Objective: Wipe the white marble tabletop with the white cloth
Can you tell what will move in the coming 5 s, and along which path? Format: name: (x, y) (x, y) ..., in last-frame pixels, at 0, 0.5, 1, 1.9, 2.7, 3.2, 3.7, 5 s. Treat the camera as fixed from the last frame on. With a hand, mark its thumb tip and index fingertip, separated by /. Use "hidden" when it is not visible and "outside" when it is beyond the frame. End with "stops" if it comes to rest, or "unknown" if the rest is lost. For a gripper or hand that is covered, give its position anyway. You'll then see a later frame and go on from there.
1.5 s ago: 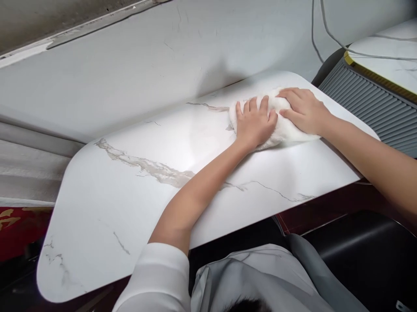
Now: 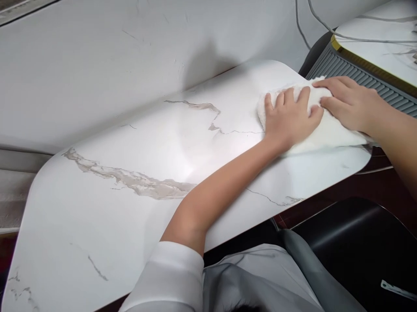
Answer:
white cloth: (314, 117) (271, 82) (261, 76) (278, 163) (241, 136) (220, 98) (217, 98) (240, 204)
left hand: (310, 106)/(309, 93) (266, 66)/(262, 58) (262, 61)/(259, 50) (278, 157)/(268, 134) (237, 124)/(233, 109) (217, 82)/(217, 75) (212, 85)/(213, 75) (236, 198)/(229, 170)
right hand: (318, 96)/(308, 89) (275, 61)/(268, 56) (268, 55)/(267, 53) (283, 151)/(277, 127) (242, 119)/(238, 109) (219, 79)/(224, 79) (220, 82)/(217, 76) (240, 191)/(235, 164)

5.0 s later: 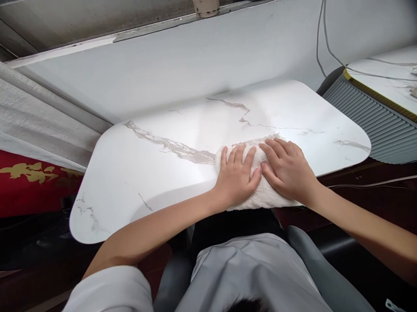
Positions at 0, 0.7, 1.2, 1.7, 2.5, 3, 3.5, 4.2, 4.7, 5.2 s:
white cloth: (259, 175) (222, 118) (215, 109) (223, 132) (229, 183) (206, 140) (196, 119) (194, 116) (204, 143) (210, 180)
left hand: (258, 168)/(254, 149) (218, 107)/(219, 101) (209, 99)/(211, 94) (218, 124)/(218, 115) (225, 174)/(225, 156) (203, 131)/(205, 122) (193, 106)/(194, 102) (190, 104)/(192, 101) (198, 133)/(201, 124) (201, 173)/(202, 158)
right hand: (262, 163)/(259, 146) (223, 105)/(223, 102) (217, 98)/(217, 96) (226, 122)/(225, 114) (231, 172)/(228, 153) (210, 129)/(210, 123) (198, 105)/(199, 103) (195, 102)/(198, 102) (208, 133)/(209, 122) (211, 173)/(210, 153)

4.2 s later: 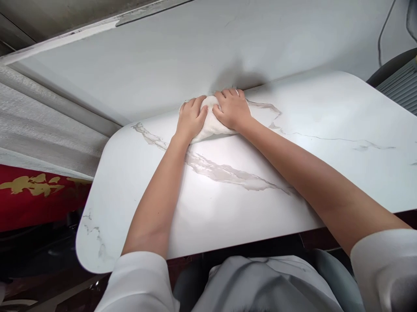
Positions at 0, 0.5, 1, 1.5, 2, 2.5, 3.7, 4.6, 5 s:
white cloth: (210, 118) (224, 153) (235, 205) (212, 188) (190, 136) (189, 121) (191, 173) (187, 182) (187, 150)
left hand: (207, 104)/(209, 99) (218, 142)/(222, 130) (225, 197)/(224, 175) (202, 179)/(203, 159) (183, 128)/(187, 117) (181, 112)/(185, 104) (182, 162)/(187, 147) (176, 173)/(179, 157) (181, 141)/(184, 130)
right hand: (213, 102)/(215, 100) (230, 142)/(230, 128) (236, 197)/(234, 169) (213, 179)/(212, 157) (193, 126)/(193, 119) (191, 108)/(192, 103) (194, 164)/(194, 147) (187, 176)/(185, 160) (191, 143)/(189, 134)

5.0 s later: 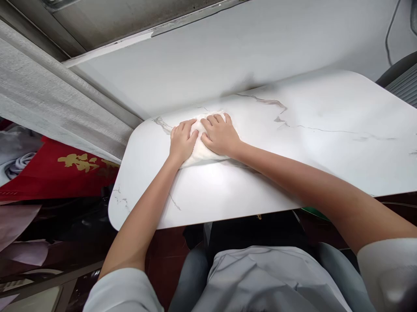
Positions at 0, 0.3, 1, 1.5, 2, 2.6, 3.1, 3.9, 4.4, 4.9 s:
white cloth: (200, 140) (200, 126) (202, 114) (208, 123) (228, 155) (260, 179) (247, 140) (241, 108) (241, 109) (253, 138)
left hand: (195, 131)/(198, 122) (195, 119)/(198, 111) (197, 104)/(198, 99) (202, 116)/(205, 109) (220, 144)/(222, 133) (251, 169)/(250, 151) (240, 127)/(243, 118) (233, 97)/(236, 93) (233, 99)/(236, 94) (246, 126)/(249, 117)
right hand: (204, 132)/(202, 126) (204, 119)/(202, 114) (207, 101)/(205, 100) (215, 116)/(211, 110) (234, 145)/(229, 135) (265, 171)/(257, 153) (250, 125)/(248, 119) (235, 86)/(236, 92) (239, 92)/(239, 94) (259, 125)/(253, 118)

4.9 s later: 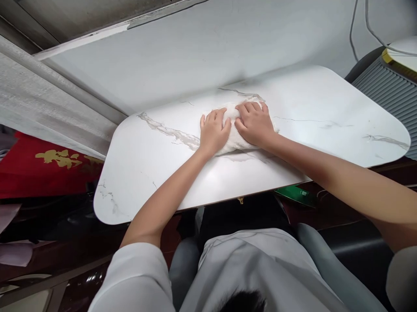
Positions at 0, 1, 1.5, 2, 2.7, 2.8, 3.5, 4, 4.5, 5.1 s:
white cloth: (234, 130) (240, 125) (238, 107) (234, 95) (239, 105) (243, 110) (278, 162) (283, 143) (272, 112) (268, 98)
left hand: (226, 118)/(229, 110) (232, 112)/(235, 103) (231, 97)/(234, 92) (227, 83)/(230, 79) (230, 97)/(232, 91) (233, 103)/(235, 95) (274, 152)/(270, 134) (280, 131)/(278, 118) (267, 100)/(269, 91) (262, 88)/(263, 82)
right hand: (238, 117)/(234, 111) (242, 110)/(237, 104) (239, 94)/(237, 93) (228, 76)/(230, 79) (241, 94)/(238, 91) (245, 100)/(241, 96) (286, 151)/(279, 136) (287, 132)/(280, 120) (276, 98)/(271, 93) (269, 85)/(267, 84)

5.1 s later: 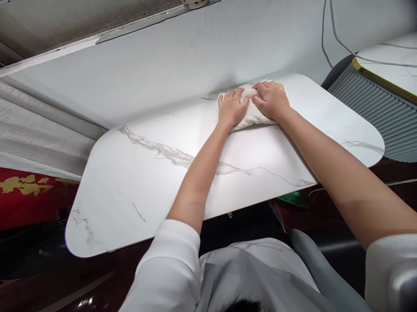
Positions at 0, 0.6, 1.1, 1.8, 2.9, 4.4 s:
white cloth: (251, 107) (246, 101) (246, 97) (284, 141) (298, 103) (283, 105)
left hand: (244, 98)/(244, 92) (241, 88)/(240, 84) (240, 81)/(241, 82) (282, 134)/(274, 119) (295, 94)/(293, 86) (277, 95)/(273, 87)
right hand: (251, 94)/(249, 93) (246, 83)/(245, 86) (248, 82)/(246, 81) (290, 133)/(281, 120) (305, 94)/(297, 85) (286, 96)/(281, 87)

